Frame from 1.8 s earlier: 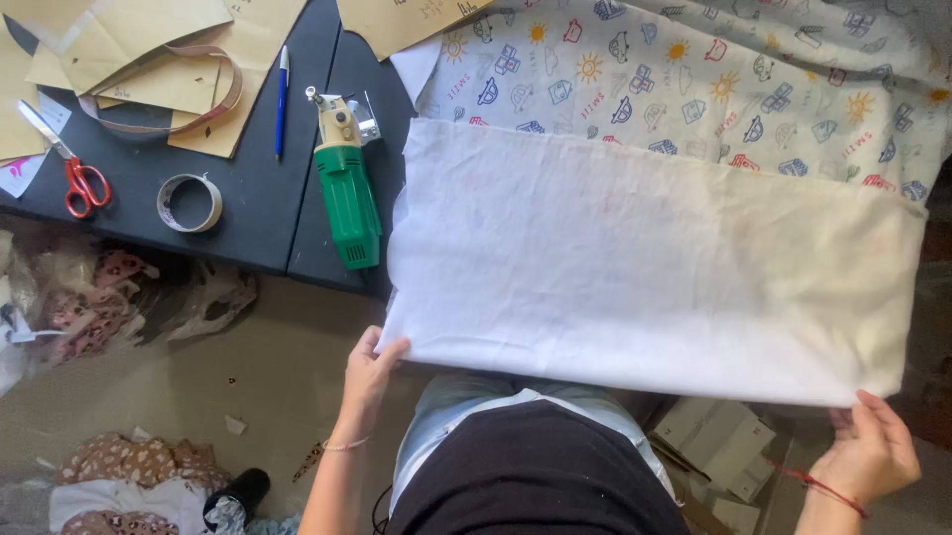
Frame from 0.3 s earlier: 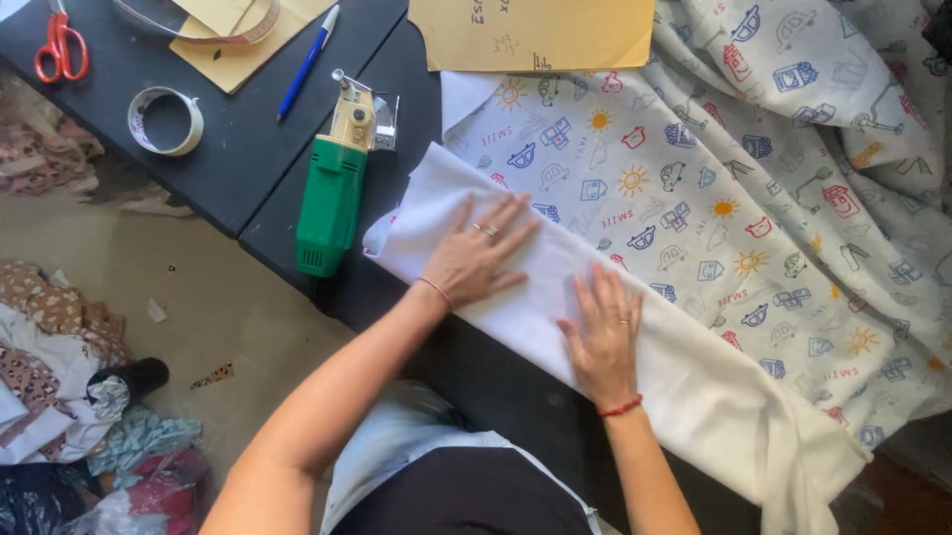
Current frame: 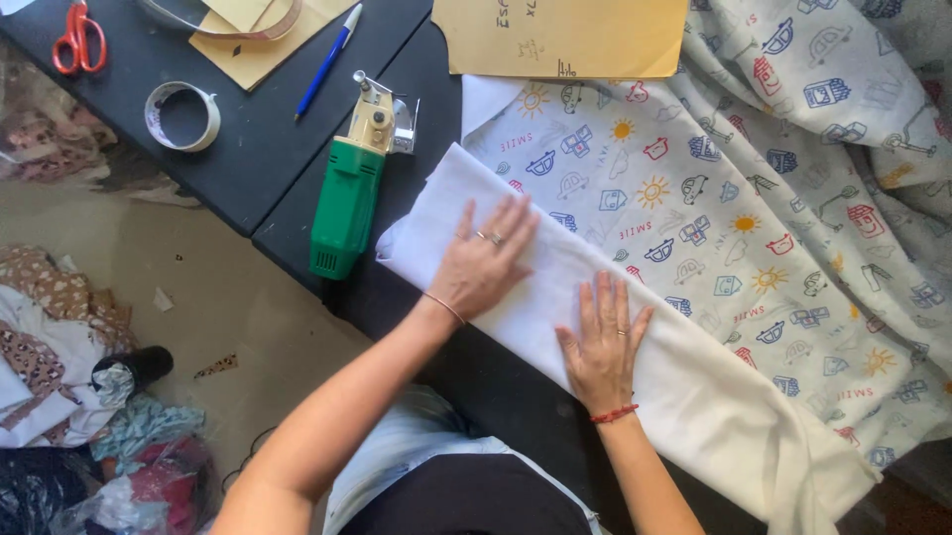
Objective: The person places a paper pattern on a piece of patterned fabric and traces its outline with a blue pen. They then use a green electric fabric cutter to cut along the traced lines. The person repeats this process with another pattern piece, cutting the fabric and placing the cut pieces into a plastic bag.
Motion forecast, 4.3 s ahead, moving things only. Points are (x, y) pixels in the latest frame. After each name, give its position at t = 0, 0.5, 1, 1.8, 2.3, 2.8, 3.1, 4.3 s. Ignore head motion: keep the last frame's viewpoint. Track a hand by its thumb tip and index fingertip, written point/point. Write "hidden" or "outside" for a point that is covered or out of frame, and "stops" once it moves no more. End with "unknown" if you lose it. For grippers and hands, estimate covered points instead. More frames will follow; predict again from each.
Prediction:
white printed fabric: (699, 260) (708, 219) (592, 229) stops
tan paper bodice pattern: (562, 37) (562, 37) (608, 114) (507, 283) (516, 292) (521, 293) (523, 293) (515, 275)
blue pen with white cap: (327, 62) (327, 62) (327, 62) (327, 62) (327, 62) (313, 48) (359, 162) (566, 322)
left hand: (534, 271)/(540, 216) (436, 244)/(443, 207) (380, 214)/(394, 198) (403, 244)/(413, 196) (239, 109)/(241, 86) (279, 86)/(270, 93) (307, 188)/(323, 190) (493, 335)/(503, 300)
right hand: (554, 328)/(582, 285) (644, 104)/(697, 75) (655, 211)/(670, 208) (558, 360)/(609, 340) (561, 365)/(602, 342) (563, 370)/(598, 355) (566, 367)/(597, 357) (556, 310)/(553, 312)

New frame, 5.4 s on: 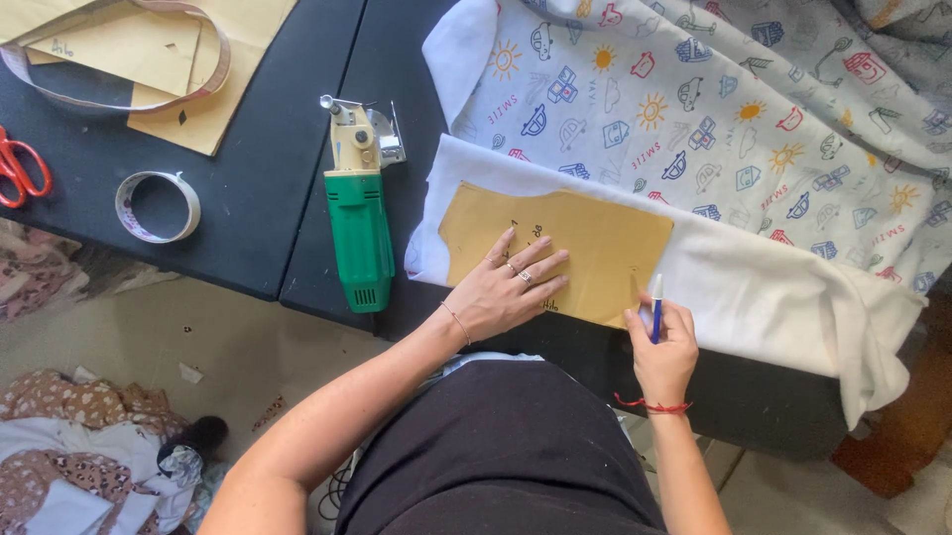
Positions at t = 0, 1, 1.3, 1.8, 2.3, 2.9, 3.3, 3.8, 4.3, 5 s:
white printed fabric: (692, 186) (692, 186) (671, 158) (685, 163) stops
blue pen with white cap: (656, 312) (457, 143) (511, 178) (535, 160) (458, 230) (472, 181) (533, 179) (618, 185) (732, 242) (509, 233)
left hand: (545, 305)/(565, 281) (538, 302)/(547, 280) (537, 302)/(549, 278) (533, 281)/(552, 263) (536, 279)/(535, 281) (539, 284)/(548, 274) (542, 281)/(559, 252) (529, 284)/(568, 249) (530, 278)/(578, 235) (582, 306)/(579, 278)
right hand: (628, 312)/(645, 298) (452, 178)/(450, 152) (508, 193)/(488, 200) (521, 134)/(488, 155) (441, 252)/(438, 244) (447, 194)/(445, 190) (503, 179)/(499, 171) (590, 181)/(587, 179) (708, 227)/(704, 224) (482, 253)/(481, 247)

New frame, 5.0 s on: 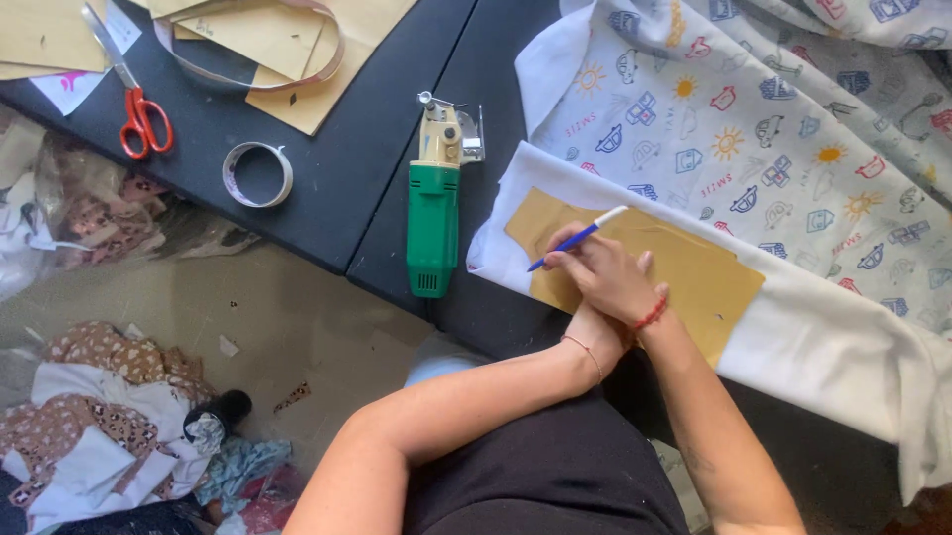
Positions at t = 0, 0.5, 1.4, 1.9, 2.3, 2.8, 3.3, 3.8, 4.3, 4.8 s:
blue pen with white cap: (577, 238) (539, 209) (739, 295) (728, 298) (455, 137) (722, 166) (863, 370) (746, 314) (760, 312) (772, 318)
pink and white measuring tape: (250, 85) (250, 85) (250, 85) (250, 85) (440, 83) (436, 194) (568, 233) (486, 234) (497, 243) (501, 245)
left hand: (637, 320)/(635, 294) (628, 314)/(634, 297) (605, 320)/(624, 263) (331, 47)/(293, 43) (372, 164)/(359, 167) (284, 195)/(259, 217) (447, 157)/(489, 146) (720, 321)/(729, 301) stops
right hand: (548, 253)/(548, 248) (524, 235)/(535, 229) (695, 306)/(722, 292) (735, 259)/(710, 247) (443, 110)/(396, 131) (667, 142)/(638, 134) (806, 340)/(768, 326) (731, 323)/(729, 322) (740, 319)/(749, 317) (755, 323)/(770, 318)

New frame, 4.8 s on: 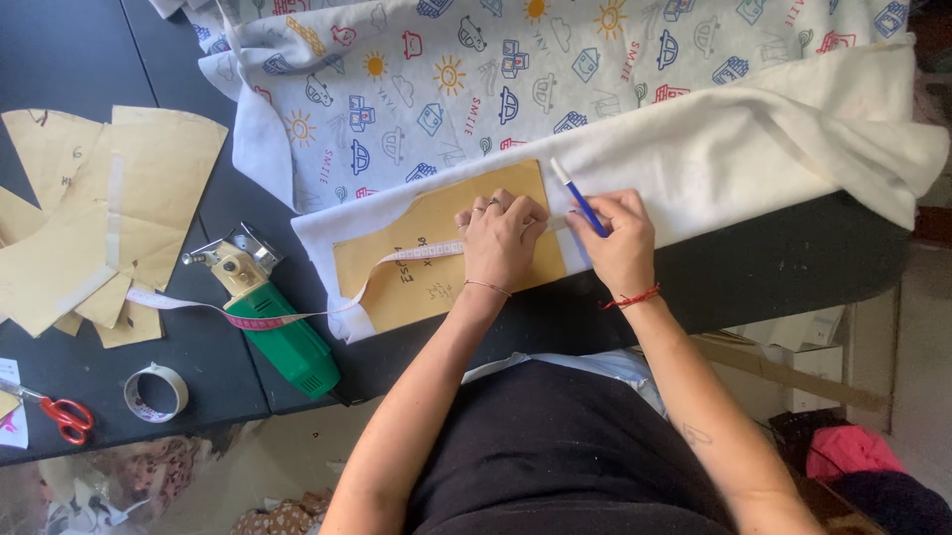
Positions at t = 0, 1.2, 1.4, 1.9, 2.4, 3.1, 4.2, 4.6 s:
tan paper bodice pattern: (446, 250) (446, 250) (446, 250) (476, 240) (473, 239) (464, 243) (634, 334) outside
blue pen with white cap: (580, 199) (655, 278) (626, 234) (628, 220) (613, 221) (596, 214) (702, 226) (702, 226)
pink and white measuring tape: (339, 309) (335, 312) (312, 297) stops
left hand: (544, 227)/(538, 218) (515, 218)/(535, 208) (430, 206)/(442, 207) (545, 290)/(564, 223) (556, 289)/(564, 221) (565, 284)/(565, 194) (623, 470)/(628, 462) outside
right hand: (571, 214)/(577, 201) (618, 236)/(603, 240) (602, 245)/(590, 240) (585, 247)/(591, 235) (582, 239)/(586, 233) (574, 197)/(575, 178) (732, 413)/(727, 389) outside

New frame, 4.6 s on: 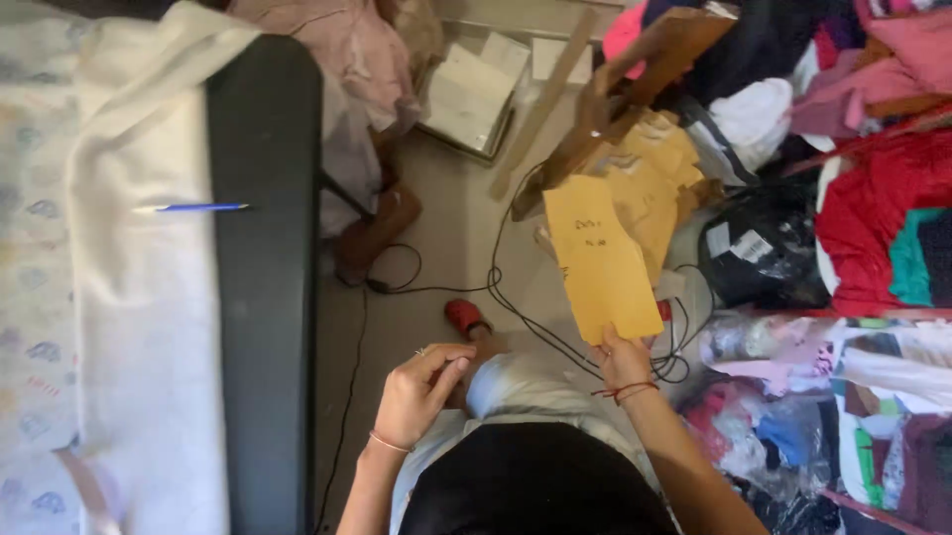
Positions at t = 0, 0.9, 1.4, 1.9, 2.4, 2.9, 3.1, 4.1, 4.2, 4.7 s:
tan paper bodice pattern: (601, 260) (598, 229) (598, 229) hidden hidden hidden hidden hidden hidden hidden
pink and white measuring tape: (89, 490) (89, 490) (89, 490) outside outside outside stops
green electric fabric cutter: outside outside outside outside outside (251, 350) (315, 277) (207, 270) (194, 270) (156, 273)
left hand: (461, 360)/(470, 353) (513, 383)/(510, 366) outside outside outside (151, 522)/(142, 513) (163, 392)/(140, 379) (168, 359)/(139, 352) (168, 359)/(138, 352) (158, 353)/(151, 359)
right hand: (603, 322)/(607, 314) (565, 292)/(563, 286) outside outside outside (169, 429)/(196, 409) (276, 355)/(274, 311) (143, 352)/(156, 306) (130, 358)/(143, 307) (93, 365)/(107, 315)

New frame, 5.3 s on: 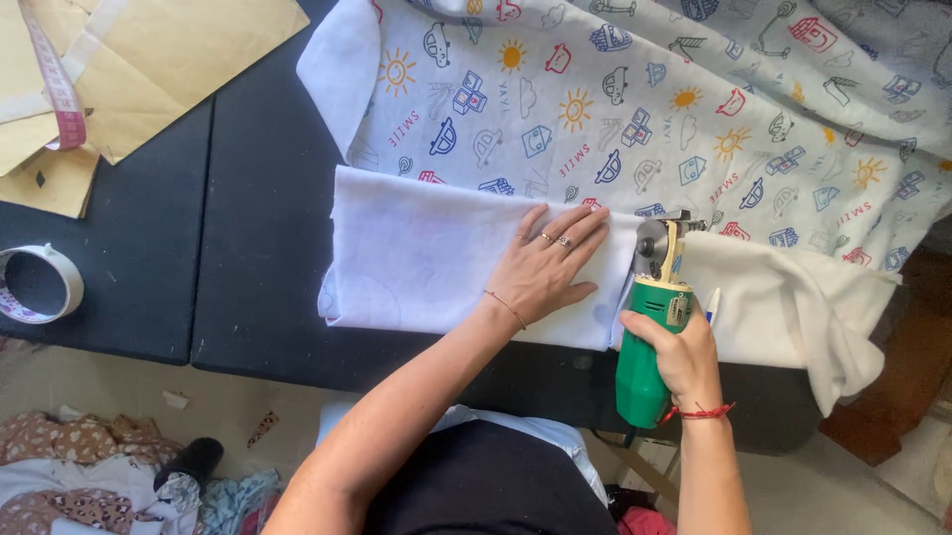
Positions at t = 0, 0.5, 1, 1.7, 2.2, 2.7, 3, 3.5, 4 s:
green electric fabric cutter: (653, 320) (723, 280) (708, 242) (623, 219) (557, 205) (540, 187) (505, 203) (440, 211) (339, 229)
left hand: (591, 285)/(608, 227) (589, 281)/(602, 236) (596, 270)/(602, 267) (586, 272)/(593, 273) (542, 298)/(556, 298) (320, 299)/(318, 292) (302, 297)/(305, 297) (319, 301)/(315, 293) (300, 309)/(298, 300)
right hand: (607, 317)/(641, 304) (712, 318)/(714, 256) (727, 286)/(703, 231) (636, 266)/(618, 209) (564, 252)/(550, 189) (565, 222)/(537, 179) (529, 240)/(504, 194) (451, 264)/(444, 200) (348, 288)/(360, 219)

